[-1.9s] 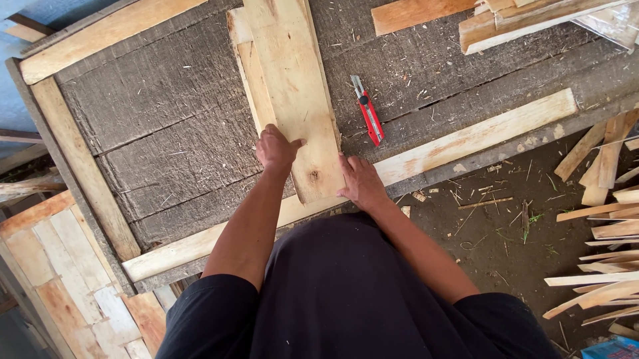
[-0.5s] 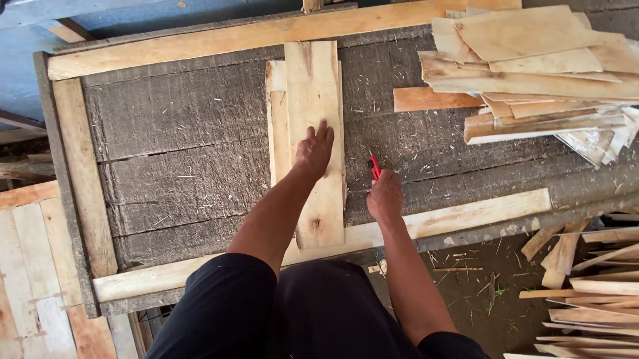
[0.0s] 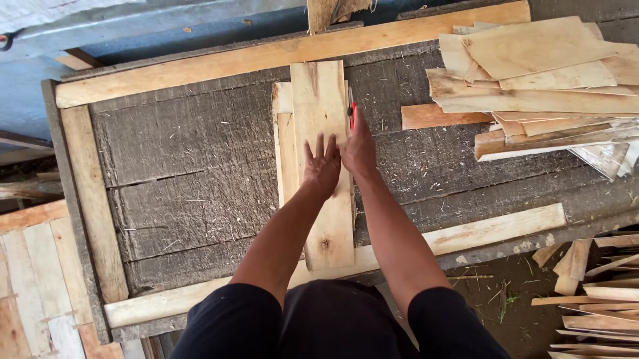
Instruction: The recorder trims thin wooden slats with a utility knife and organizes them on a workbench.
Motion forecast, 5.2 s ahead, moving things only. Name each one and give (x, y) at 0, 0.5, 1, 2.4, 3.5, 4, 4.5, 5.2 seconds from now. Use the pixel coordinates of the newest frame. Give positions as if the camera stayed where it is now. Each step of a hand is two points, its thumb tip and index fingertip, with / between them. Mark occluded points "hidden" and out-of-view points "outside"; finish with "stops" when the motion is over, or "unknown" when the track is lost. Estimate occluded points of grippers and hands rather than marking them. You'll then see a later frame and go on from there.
red utility knife: (352, 115) (348, 98) (347, 97) (352, 136) (358, 208) (362, 222) (366, 227) (359, 181)
left hand: (328, 189)/(335, 144) (333, 194)/(335, 142) (334, 196)/(336, 143) (335, 197)/(338, 145) (337, 197)/(341, 146) (346, 203)/(339, 147) (351, 208)/(340, 147) (352, 207)/(350, 146)
right hand: (351, 138)/(361, 106) (341, 127)/(356, 92) (340, 128)/(355, 93) (356, 165)/(359, 134) (362, 241)/(366, 208) (366, 253)/(369, 220) (368, 246)/(374, 220) (361, 212)/(365, 181)

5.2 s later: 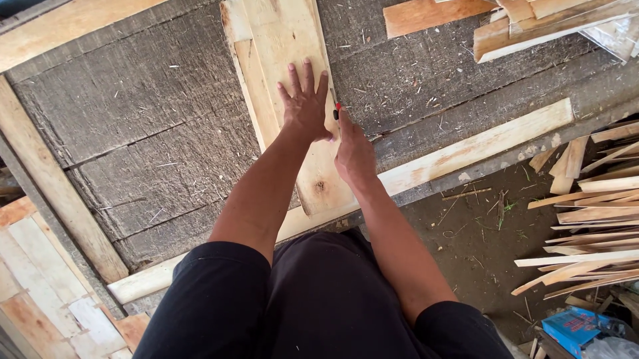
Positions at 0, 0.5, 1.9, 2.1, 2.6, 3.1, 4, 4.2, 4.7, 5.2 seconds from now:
red utility knife: (337, 111) (339, 130) (350, 186) (351, 189) (347, 77) (310, 7) (310, 16) (314, 26) (324, 59) (335, 111)
left hand: (334, 142)/(322, 70) (334, 143)/(322, 71) (331, 143)/(321, 73) (330, 142)/(319, 72) (329, 143)/(310, 71) (329, 142)/(308, 71) (329, 141)/(308, 70) (329, 140)/(309, 71) (332, 141)/(313, 69) (333, 143)/(314, 69)
right hand: (345, 145)/(344, 109) (344, 158)/(346, 127) (358, 215)/(357, 183) (361, 221)/(358, 188) (350, 98)/(353, 65) (315, 47)/outside (314, 47)/(318, 13) (318, 54)/(321, 22) (331, 81)/(329, 57) (342, 138)/(341, 110)

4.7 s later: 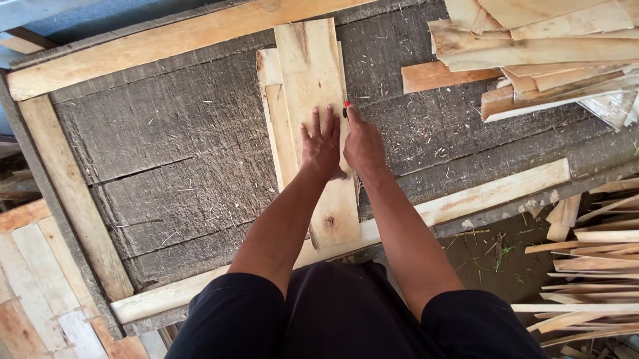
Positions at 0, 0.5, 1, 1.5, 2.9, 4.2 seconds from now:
red utility knife: (346, 108) (352, 154) (360, 205) (366, 236) (339, 68) (364, 228)
right hand: (352, 128)/(351, 106) (357, 179)/(358, 153) (364, 231)/(365, 202) (374, 261)/(372, 233) (342, 98)/(345, 66) (373, 255)/(372, 225)

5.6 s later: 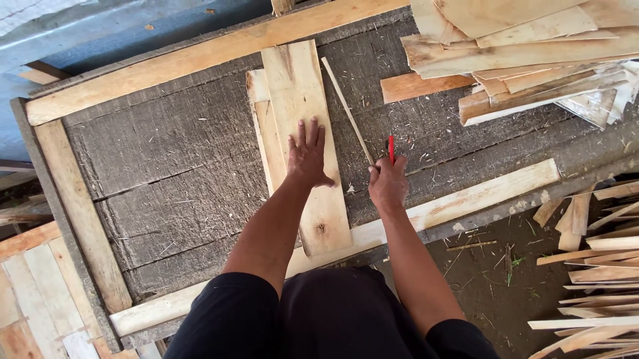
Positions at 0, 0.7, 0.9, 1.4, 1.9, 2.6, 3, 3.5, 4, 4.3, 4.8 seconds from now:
red utility knife: (391, 151) (438, 149) (440, 146) (433, 172) stops
long pale wooden slat with a knot: (307, 147) (310, 141) (310, 141) (312, 144) (316, 145) (319, 129) (321, 122) (405, 108) (399, 118) stops
stack of short wooden veneer sheets: (267, 138) (267, 138) (267, 138) (275, 143) (277, 142) (278, 142) (263, 129) (232, 148) (214, 200) (212, 223) (261, 145)
thin narrow wood strip: (347, 112) (391, 112) (392, 110) (408, 179) stops
left hand: (336, 189)/(320, 124) (334, 182)/(314, 133) (333, 176)/(307, 143) (284, 183)/(260, 178) (287, 181)/(275, 178) (288, 176)/(282, 172) (268, 173)/(261, 170) (172, 174)/(174, 174) (186, 170)/(193, 177) (166, 176)/(175, 164) (266, 186)/(254, 178)
right hand: (369, 167)/(377, 165) (418, 164)/(429, 155) (410, 159)/(424, 150) (319, 201)/(345, 170) (322, 199)/(350, 165) (336, 178)/(343, 170) (334, 187)/(333, 186) (400, 167)/(403, 169) (295, 189)/(306, 144) (292, 161)/(298, 161) (304, 135)/(303, 125)

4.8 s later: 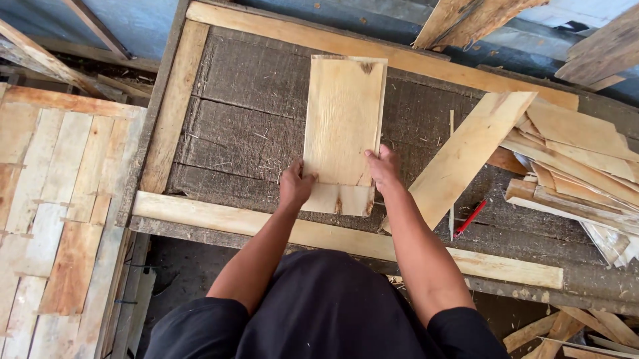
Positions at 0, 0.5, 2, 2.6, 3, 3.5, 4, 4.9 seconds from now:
right hand: (365, 151)/(366, 144) (338, 195)/(355, 159) (344, 186)/(357, 162) (347, 184)/(361, 159) (347, 184)/(360, 160) (348, 184)/(362, 159) (344, 185)/(360, 158) (344, 186)/(354, 167)

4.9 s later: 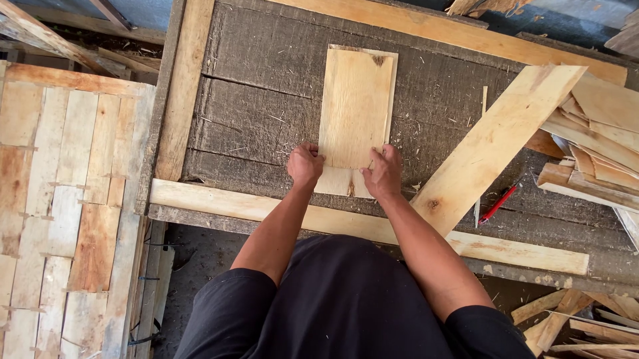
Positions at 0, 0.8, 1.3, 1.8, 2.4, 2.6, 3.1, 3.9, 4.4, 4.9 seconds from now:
long pale wooden slat with a knot: (492, 151) (492, 151) (492, 151) (493, 146) (367, 132) stops
stack of short wooden veneer sheets: (356, 120) (356, 119) (354, 122) (356, 122) (339, 109) stops
left hand: (324, 158)/(317, 151) (333, 145)/(338, 142) (344, 156)/(354, 149) (342, 159)/(353, 148) (361, 159)/(341, 118) (353, 163)/(342, 124) (350, 163)/(341, 129) (348, 164)/(339, 129) (347, 168)/(342, 130) (347, 170)/(342, 129)
right hand: (361, 172)/(372, 152) (362, 171)/(372, 150) (416, 171)/(439, 148) (469, 195)/(487, 187) (380, 185)/(390, 173) (376, 184)/(389, 173) (373, 186)/(389, 171) (360, 239)/(383, 206) (364, 233)/(384, 205) (362, 234)/(382, 205)

